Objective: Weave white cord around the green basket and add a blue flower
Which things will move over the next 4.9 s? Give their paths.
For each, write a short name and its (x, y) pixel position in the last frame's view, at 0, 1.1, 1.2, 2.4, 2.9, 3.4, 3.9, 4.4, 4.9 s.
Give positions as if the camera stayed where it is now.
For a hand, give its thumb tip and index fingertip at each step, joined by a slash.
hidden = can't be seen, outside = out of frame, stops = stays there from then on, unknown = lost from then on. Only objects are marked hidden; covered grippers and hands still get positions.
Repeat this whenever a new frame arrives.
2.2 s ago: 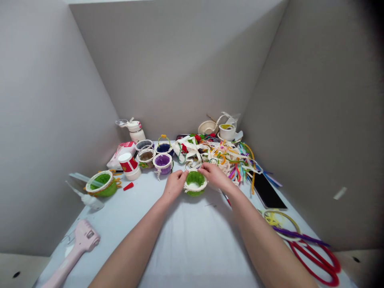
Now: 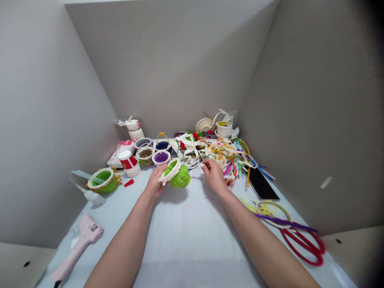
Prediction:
small green basket with white rim: (176, 174) (187, 180) (187, 180) (185, 180) (185, 180) (185, 180) stops
left hand: (170, 165)/(171, 167) (183, 185)/(186, 184) (184, 186)/(186, 184) (187, 186)/(186, 182) (187, 186)/(186, 185) (188, 187)/(187, 183) (187, 185)/(188, 184) (191, 188)/(189, 179) (191, 184)/(190, 183)
right hand: (202, 169)/(199, 166) (195, 186)/(191, 184) (194, 187)/(190, 185) (192, 184)/(187, 180) (190, 181)/(188, 183) (190, 180)/(187, 179) (198, 179)/(194, 178) (193, 181)/(192, 181) (194, 181)/(190, 179)

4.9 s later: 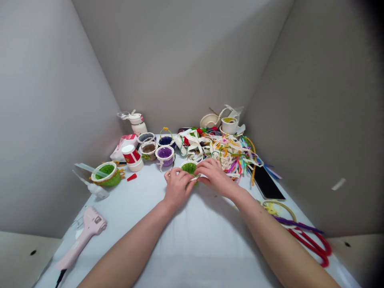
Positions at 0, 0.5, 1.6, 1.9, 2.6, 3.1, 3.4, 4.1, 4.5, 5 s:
small green basket with white rim: (189, 173) (190, 173) (190, 173) (190, 172) (191, 172) (191, 172) (189, 172) (189, 172) (182, 172) (182, 181)
left hand: (195, 180)/(194, 179) (192, 180)/(193, 179) (190, 181)/(190, 178) (190, 180)/(192, 178) (196, 181)/(195, 176) (194, 178)/(193, 177) (194, 179)/(192, 176) (197, 186)/(180, 160) (182, 178)/(180, 162) (186, 196)/(181, 171)
right hand: (198, 178)/(194, 175) (196, 179)/(194, 176) (193, 180)/(192, 180) (195, 180)/(192, 178) (205, 177)/(201, 171) (196, 176)/(195, 176) (196, 177)/(193, 174) (203, 182)/(200, 169) (206, 180)/(205, 171) (221, 175)/(219, 171)

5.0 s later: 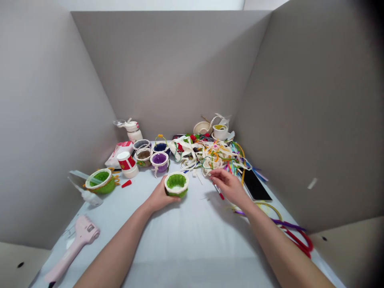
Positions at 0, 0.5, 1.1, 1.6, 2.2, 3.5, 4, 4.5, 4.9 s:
tangle of white and colored cords: (217, 154) (217, 154) (213, 157) (224, 166) (208, 162) stops
bunch of white ribbon strips: (184, 146) (184, 146) (184, 146) (184, 146) (182, 144) (216, 150) stops
dark green cord: hidden hidden hidden hidden hidden hidden (199, 152) (204, 137) (207, 131)
left hand: (180, 200)/(175, 176) (180, 202)/(170, 169) stops
right hand: (212, 178)/(210, 175) (221, 127)/(219, 125) (198, 150)/(197, 141) (222, 155)/(220, 156) (184, 147)/(189, 131) (205, 135)/(203, 132) (200, 155)/(200, 155) (203, 128)/(207, 129) (207, 125)/(209, 127)

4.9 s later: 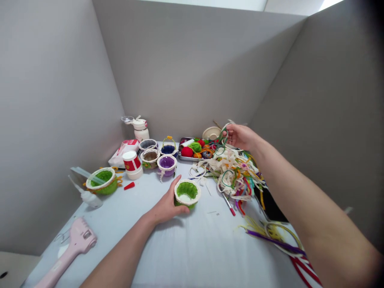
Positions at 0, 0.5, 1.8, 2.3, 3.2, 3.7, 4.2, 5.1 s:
white thread spool: (188, 143) (188, 143) (216, 145) (195, 130) (189, 141) (188, 146) (193, 146) (193, 146)
sewing needle: (212, 212) (212, 212) (212, 212) (212, 212) (212, 212) (212, 212) (216, 214) (226, 220)
left hand: (190, 211)/(178, 175) (190, 212)/(178, 175) (185, 204)/(175, 173) (185, 203)/(176, 174) (188, 207)/(177, 174) (189, 211)/(176, 173) (211, 219)/(214, 220) (235, 231)/(231, 228)
right hand: (223, 131)/(225, 133) (191, 139)/(190, 138) (224, 148)/(222, 146) (197, 119)/(194, 122) (215, 86)/(216, 82) (320, 19)/(327, 6) (288, 196)/(284, 189) (259, 199)/(257, 196)

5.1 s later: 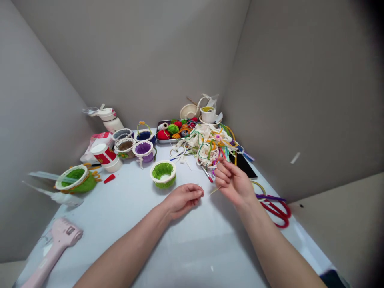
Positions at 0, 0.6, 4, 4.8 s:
sewing needle: (199, 187) (202, 193) (175, 147) (187, 159)
left hand: (205, 193)/(204, 193) (203, 196)/(204, 198) (173, 149)/(173, 150) (188, 160)/(187, 162)
right hand: (223, 162)/(222, 160) (215, 173)/(213, 171) (194, 179)/(190, 187) (190, 154)/(189, 158)

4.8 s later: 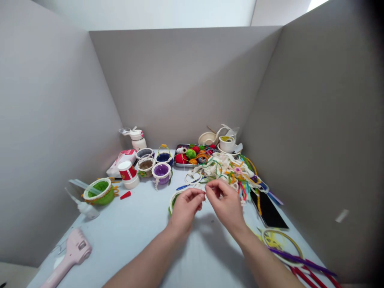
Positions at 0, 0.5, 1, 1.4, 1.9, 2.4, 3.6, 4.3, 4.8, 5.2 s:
sewing needle: (205, 192) (198, 182) (211, 212) (209, 214) stops
left hand: (207, 194)/(205, 194) (198, 183)/(196, 183) (211, 215)/(211, 215) (210, 218)/(210, 216) (208, 219)/(208, 216) stops
right hand: (209, 187)/(207, 191) (215, 201)/(215, 205) (218, 208)/(218, 212) (216, 213)/(215, 217) (212, 216)/(212, 221) stops

